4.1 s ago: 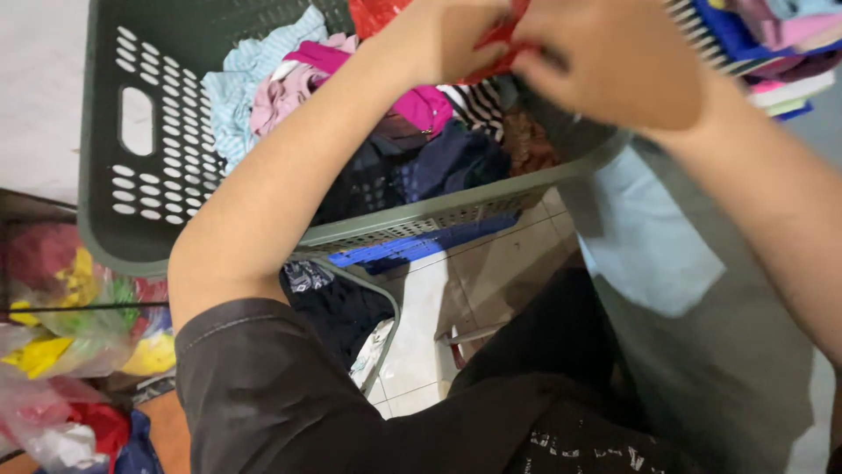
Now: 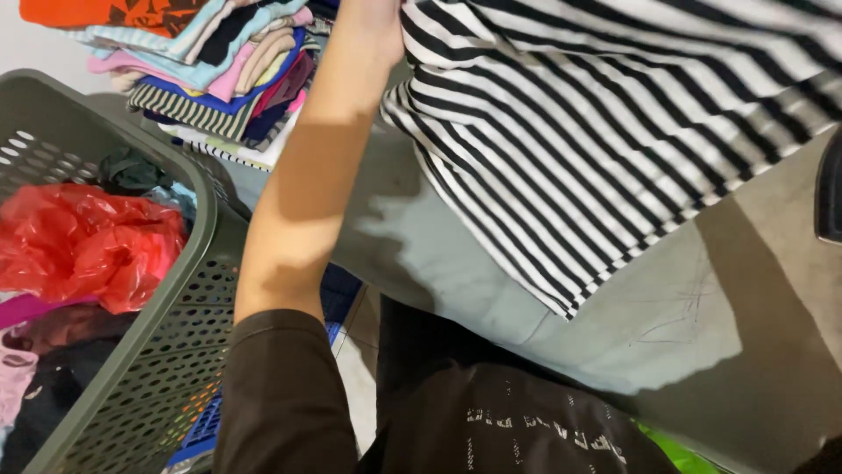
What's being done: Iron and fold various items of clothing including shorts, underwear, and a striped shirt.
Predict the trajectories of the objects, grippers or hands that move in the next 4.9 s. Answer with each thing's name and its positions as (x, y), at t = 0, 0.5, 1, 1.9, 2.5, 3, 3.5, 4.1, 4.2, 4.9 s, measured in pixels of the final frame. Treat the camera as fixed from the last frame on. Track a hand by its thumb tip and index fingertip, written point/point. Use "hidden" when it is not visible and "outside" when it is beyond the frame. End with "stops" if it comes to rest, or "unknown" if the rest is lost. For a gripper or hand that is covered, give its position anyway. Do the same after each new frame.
black and white striped shirt: (592, 125) (622, 88) (629, 168) (609, 262) (649, 201) (610, 198) (630, 253) (627, 239) (633, 234) (634, 228)
left hand: (488, 39)/(496, 51) (499, 65)/(512, 63) (445, 220)/(466, 204) (555, 164)/(542, 139) (530, 7)/outside (480, 206)/(474, 134) (475, 191)/(488, 177) (571, 29)/(583, 17) (555, 39)/(561, 19) (477, 46)/(464, 33)

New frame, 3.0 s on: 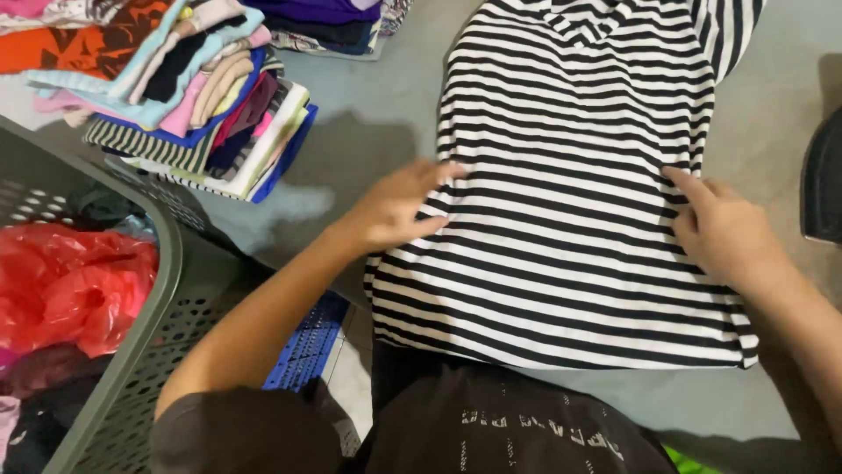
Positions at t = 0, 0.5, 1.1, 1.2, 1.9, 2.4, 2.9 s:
black and white striped shirt: (572, 198) (599, 250) (606, 236) (611, 230) (608, 224) (592, 229) (595, 217)
left hand: (446, 214)/(436, 143) (443, 199)/(457, 183) (525, 34)/(537, 21) (510, 44)/(516, 24) (443, 55)/(429, 43) (464, 51)/(456, 37) (429, 58)/(421, 38)
right hand: (683, 213)/(678, 163) (763, 270)/(747, 249) (816, 44)/(782, 73) (817, 40)/(790, 65) (711, 98)/(742, 50) (717, 46)/(724, 28) (708, 129)/(726, 81)

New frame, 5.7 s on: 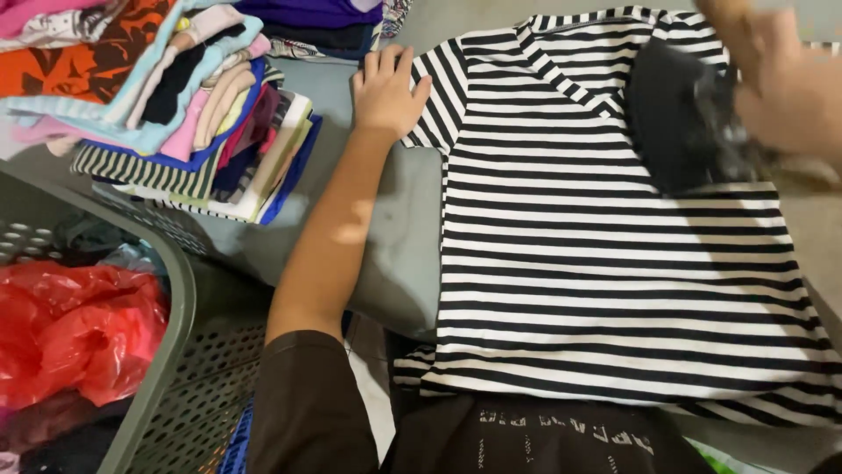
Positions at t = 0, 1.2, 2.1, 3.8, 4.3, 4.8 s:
black and white striped shirt: (612, 237) (612, 237) (612, 237) (612, 237) (615, 264) (610, 162)
black iron with wooden handle: (704, 112) hidden (568, 278) hidden outside outside
left hand: (428, 79)/(409, 48) (410, 84)/(400, 57) (396, 83)/(392, 67) (402, 57)/(399, 50) (466, 229)/(445, 233) (483, 21)/(479, 37)

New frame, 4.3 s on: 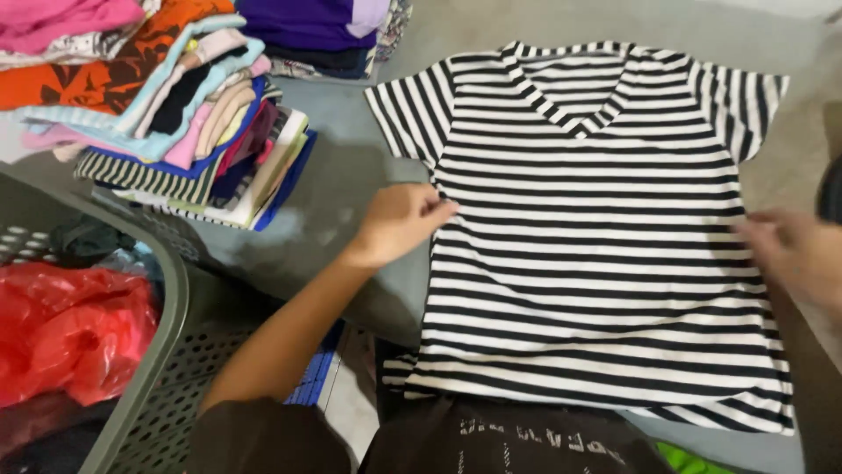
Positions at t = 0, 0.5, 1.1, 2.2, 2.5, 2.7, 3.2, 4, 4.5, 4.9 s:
black and white striped shirt: (592, 237) (591, 138) (559, 178) (579, 4) (542, 156) (561, 155) (550, 159) (564, 165) (565, 171) (542, 166)
black iron with wooden handle: (831, 191) (831, 191) (831, 191) (831, 191) (831, 191) (831, 191) (831, 191) (831, 191) (831, 191) (688, 211)
left hand: (449, 198)/(429, 203) outside/(464, 16) (448, 108)/(436, 83) outside (403, 191)/(402, 171) (426, 235)/(420, 198) (424, 252)/(434, 226) (441, 228)/(430, 197) (404, 250)/(389, 228) (400, 279)/(382, 279)

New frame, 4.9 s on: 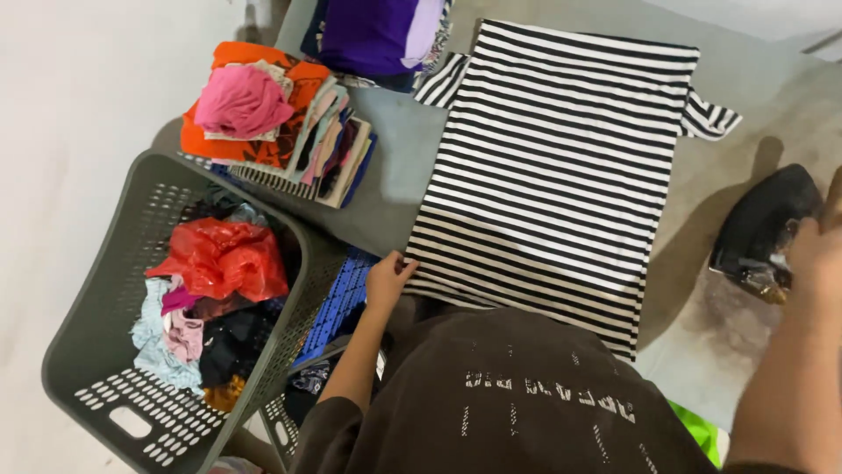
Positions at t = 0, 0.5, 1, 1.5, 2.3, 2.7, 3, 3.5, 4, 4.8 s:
black and white striped shirt: (553, 184) (553, 184) (553, 184) (553, 184) (555, 211) (585, 213) (634, 274) (532, 248) (579, 201) (554, 198)
black iron with wooden handle: (554, 271) (477, 253) (499, 92) (543, 210) (778, 303) stops
left hand: (418, 261)/(403, 260) (415, 229)/(403, 231) (416, 231)/(407, 234) (404, 226)/(395, 229) (510, 247)/(506, 246) (580, 274)/(586, 280) (515, 193)/(541, 208) (368, 37)/(386, 20) (545, 199)/(535, 206) (446, 263)/(445, 251)

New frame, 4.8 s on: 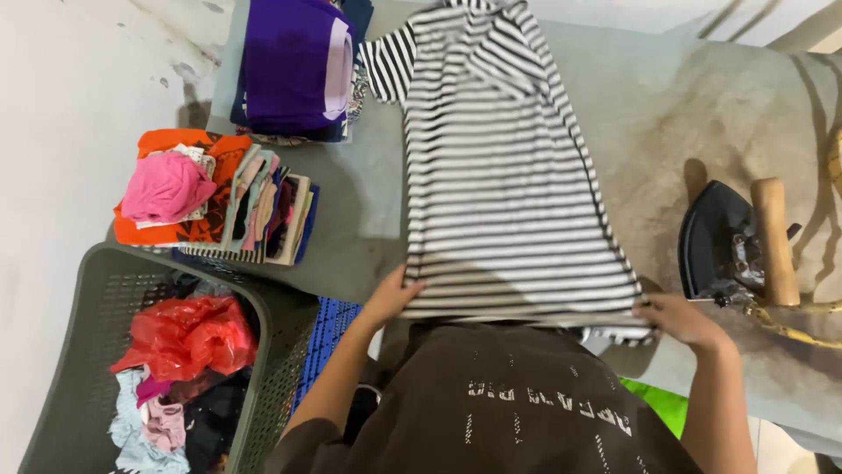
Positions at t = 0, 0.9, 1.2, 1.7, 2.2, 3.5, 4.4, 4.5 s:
black and white striped shirt: (507, 191) (493, 169) (500, 178) (471, 197) (460, 203) (443, 134) (465, 134) (472, 139)
left hand: (419, 275)/(418, 262) (414, 165)/(404, 160) (414, 156)/(410, 156) (402, 270)/(392, 264) (401, 289)/(393, 257) (402, 226)/(397, 239) (410, 226)/(416, 220) (404, 228)/(411, 221)
right hand: (636, 301)/(637, 301) (546, 91)/(548, 71) (615, 103)/(625, 84) (599, 277)/(614, 238) (617, 296)/(615, 302) (592, 195)/(602, 183) (616, 189)/(619, 187) (627, 198)/(628, 198)

